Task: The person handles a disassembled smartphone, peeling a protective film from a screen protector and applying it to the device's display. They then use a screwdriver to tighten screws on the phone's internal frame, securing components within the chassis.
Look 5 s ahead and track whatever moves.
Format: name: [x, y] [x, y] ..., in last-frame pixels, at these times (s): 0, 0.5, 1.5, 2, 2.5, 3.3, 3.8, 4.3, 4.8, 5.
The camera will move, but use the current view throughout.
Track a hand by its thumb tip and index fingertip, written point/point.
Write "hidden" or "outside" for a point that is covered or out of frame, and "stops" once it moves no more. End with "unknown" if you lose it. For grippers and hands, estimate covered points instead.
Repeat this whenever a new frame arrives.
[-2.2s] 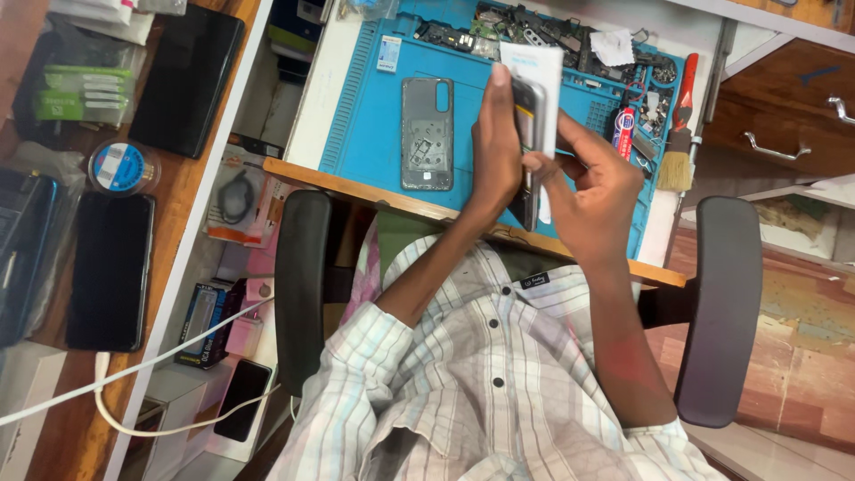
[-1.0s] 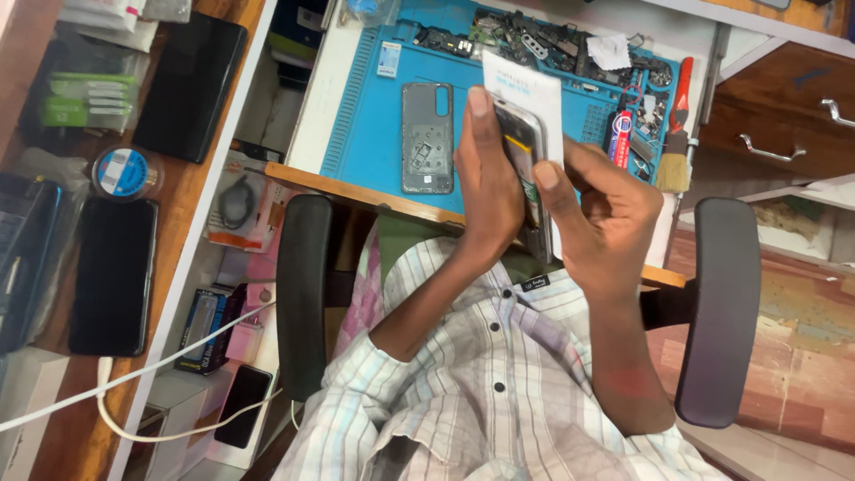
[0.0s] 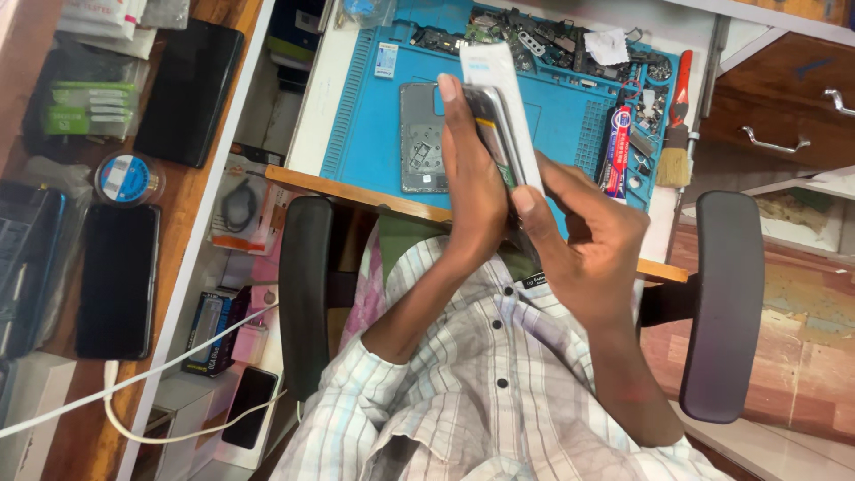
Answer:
smartphone with back removed: [502, 160] [496, 154] [504, 176] [529, 152] [543, 177] [528, 193] [535, 193] [554, 173] [546, 166] [537, 160]
white printed protective sleeve: [518, 134] [499, 131] [467, 167] [505, 158] [510, 187] [480, 219] [486, 225] [529, 188] [518, 183] [509, 181]
left hand: [447, 96]/[502, 114] [432, 82]/[489, 130] [451, 172]/[528, 119] [496, 162]/[492, 137] [510, 197]/[486, 183] [530, 196]/[511, 187] [532, 197]/[500, 185] [512, 202]/[490, 149] [508, 197]/[489, 144] [503, 189]/[505, 141]
right hand: [520, 193]/[530, 148] [512, 211]/[526, 164] [561, 184]/[530, 194] [579, 240]/[642, 168] [561, 220]/[605, 189] [561, 202]/[583, 188] [566, 200]/[583, 183] [580, 220]/[672, 184] [596, 220]/[672, 187] [592, 218]/[670, 189]

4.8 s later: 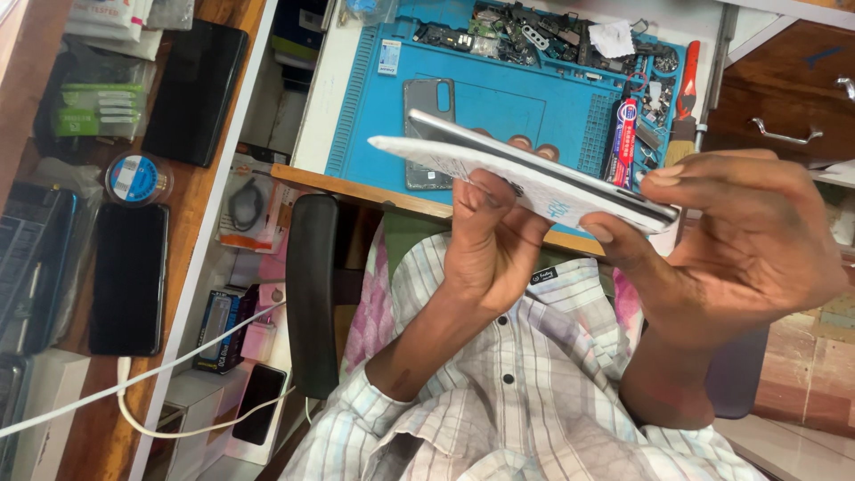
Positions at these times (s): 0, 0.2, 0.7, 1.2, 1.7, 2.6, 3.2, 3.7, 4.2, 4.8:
smartphone with back removed: [545, 164] [536, 158] [499, 169] [508, 161] [501, 180] [531, 206] [500, 182] [473, 164] [506, 144] [514, 184]
white printed protective sleeve: [518, 182] [510, 180] [479, 178] [484, 176] [461, 216] [546, 295] [524, 299] [410, 194] [457, 179] [493, 186]
left hand: [508, 195]/[490, 144] [504, 189]/[505, 141] [441, 176]/[469, 155] [444, 170]/[479, 142] [497, 202]/[455, 175] [533, 224]/[518, 203] [512, 197]/[502, 223] [497, 205]/[462, 259] [460, 174]/[368, 92] [481, 156]/[472, 120]
right hand: [596, 216]/[670, 181] [592, 213]/[668, 182] [554, 238]/[656, 198] [551, 225]/[610, 215] [576, 199]/[619, 147] [535, 256]/[581, 242] [550, 306]/[564, 280] [612, 236]/[559, 168] [559, 230]/[545, 178] [560, 198]/[559, 214]

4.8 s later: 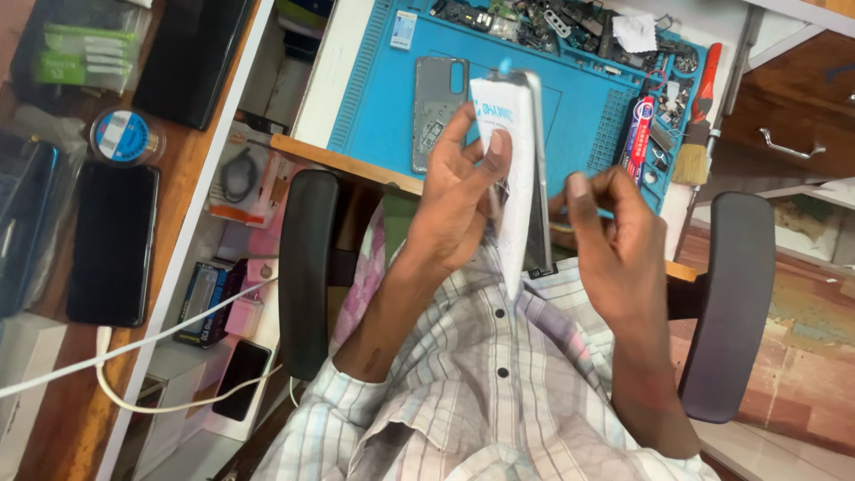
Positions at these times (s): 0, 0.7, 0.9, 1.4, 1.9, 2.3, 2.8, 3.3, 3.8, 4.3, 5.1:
smartphone with back removed: [534, 174] [542, 191] [544, 199] [547, 208] [563, 219] [578, 221] [574, 232] [583, 226] [593, 217] [593, 211] [620, 218]
white printed protective sleeve: [512, 174] [462, 137] [399, 173] [473, 228] [497, 259] [507, 258] [508, 275] [441, 214] [441, 224] [454, 223] [462, 212]
left hand: [504, 141]/[495, 101] [397, 102]/[412, 88] [366, 106]/[418, 99] [478, 155]/[517, 136] [518, 186]/[540, 141] [524, 192]/[542, 179] [524, 205]/[544, 175] [404, 130]/[417, 113] [409, 145]/[433, 121] [421, 149]/[445, 126] [455, 152]/[445, 114]
right hand: [579, 192]/[574, 208] [588, 184]/[517, 158] [601, 187]/[516, 164] [608, 206]/[541, 196] [618, 214]/[557, 191] [634, 227]/[583, 210] [620, 237]/[584, 222] [648, 220]/[541, 198] [642, 215]/[582, 185] [636, 210]/[580, 171] [655, 204]/[621, 187]

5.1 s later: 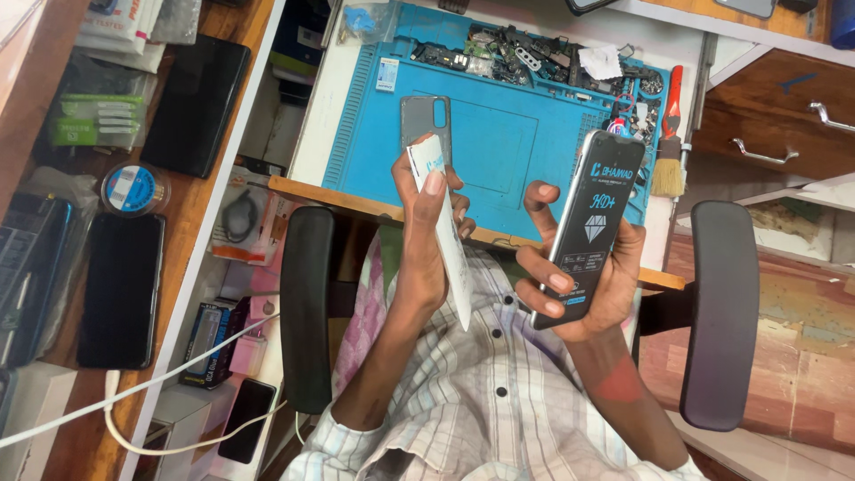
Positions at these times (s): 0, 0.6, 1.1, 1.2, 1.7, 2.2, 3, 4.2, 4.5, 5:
smartphone with back removed: [590, 227] [595, 223] [573, 224] [565, 227] [563, 223] [559, 216] [488, 201] [512, 159] [509, 157] [487, 154]
white printed protective sleeve: [445, 231] [448, 229] [466, 226] [467, 228] [466, 227] [468, 226] [460, 215] [502, 160] [501, 158] [488, 157]
left hand: [432, 176]/[425, 142] [436, 175]/[439, 135] [454, 191]/[467, 140] [456, 193]/[470, 142] [454, 191]/[466, 143] [459, 194]/[468, 146] [489, 169]/[493, 118] [492, 203]/[487, 179] [509, 228]/[497, 171] [501, 224]/[490, 175]
right hand: [623, 212]/[587, 198] [633, 213]/[585, 204] [625, 213]/[565, 210] [617, 216]/[554, 207] [617, 219]/[546, 195] [614, 208]/[545, 185] [501, 223]/[525, 166] [596, 151]/[607, 133] [685, 191]/[687, 135] [672, 189]/[699, 150]

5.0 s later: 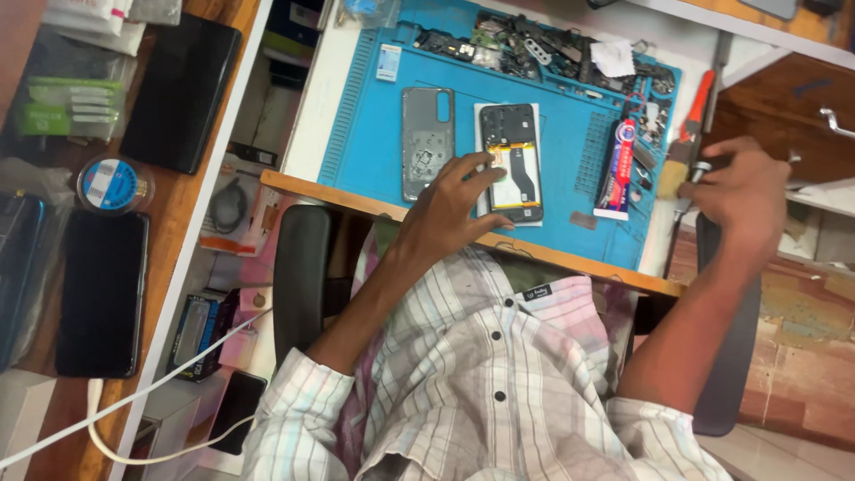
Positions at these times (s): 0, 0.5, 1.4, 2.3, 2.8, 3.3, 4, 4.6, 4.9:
white printed protective sleeve: [508, 163] [477, 202] stops
silver precision screwdriver: [695, 180] [596, 134] [472, 116] [462, 125] [498, 132] [496, 135] [499, 136] stops
left hand: [510, 228]/[501, 174] [464, 198]/[404, 129] [462, 205]/[397, 120] [428, 180]/[417, 129] [451, 202]/[439, 139] [459, 176]/[451, 167] stops
right hand: [683, 193]/[713, 155] [590, 131]/[618, 81] [458, 131]/[475, 71] [459, 146]/[464, 80] [486, 137]/[526, 83] [481, 143]/[524, 89] [485, 143]/[530, 89] stops

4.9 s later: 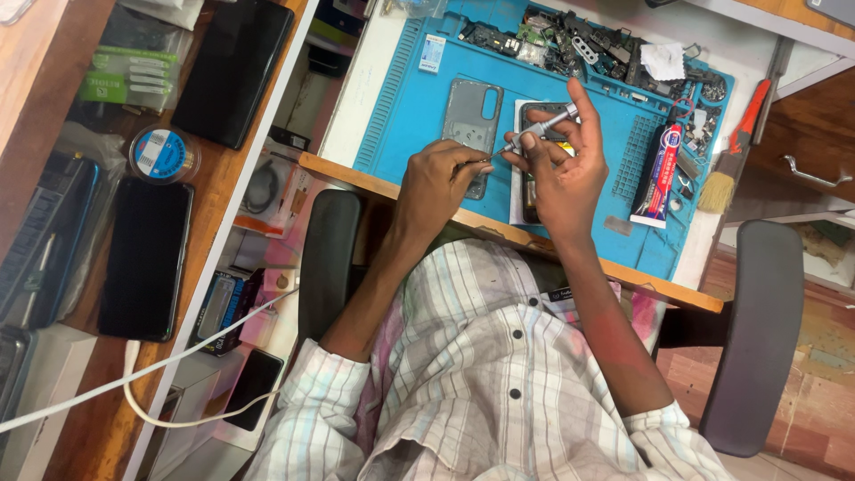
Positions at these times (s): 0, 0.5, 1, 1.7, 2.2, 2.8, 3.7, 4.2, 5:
silver precision screwdriver: [542, 127] [628, 102] [621, 117] [622, 115] [595, 112] [588, 119] [581, 134] [592, 134] [610, 131]
left hand: [487, 166]/[483, 158] [511, 188]/[509, 185] [523, 177]/[552, 154] [543, 180]/[549, 161] [540, 177]/[552, 153] [541, 178]/[547, 157] [530, 158]/[533, 149] [538, 160]/[541, 144] [536, 157]/[538, 144]
right hand: [526, 133]/[575, 82] [611, 105]/[670, 64] [614, 113]/[660, 83] [608, 116]/[663, 75] [595, 112]/[610, 68] [598, 127]/[603, 75] [579, 142]/[613, 98] [588, 142]/[631, 98] [595, 141]/[667, 101]

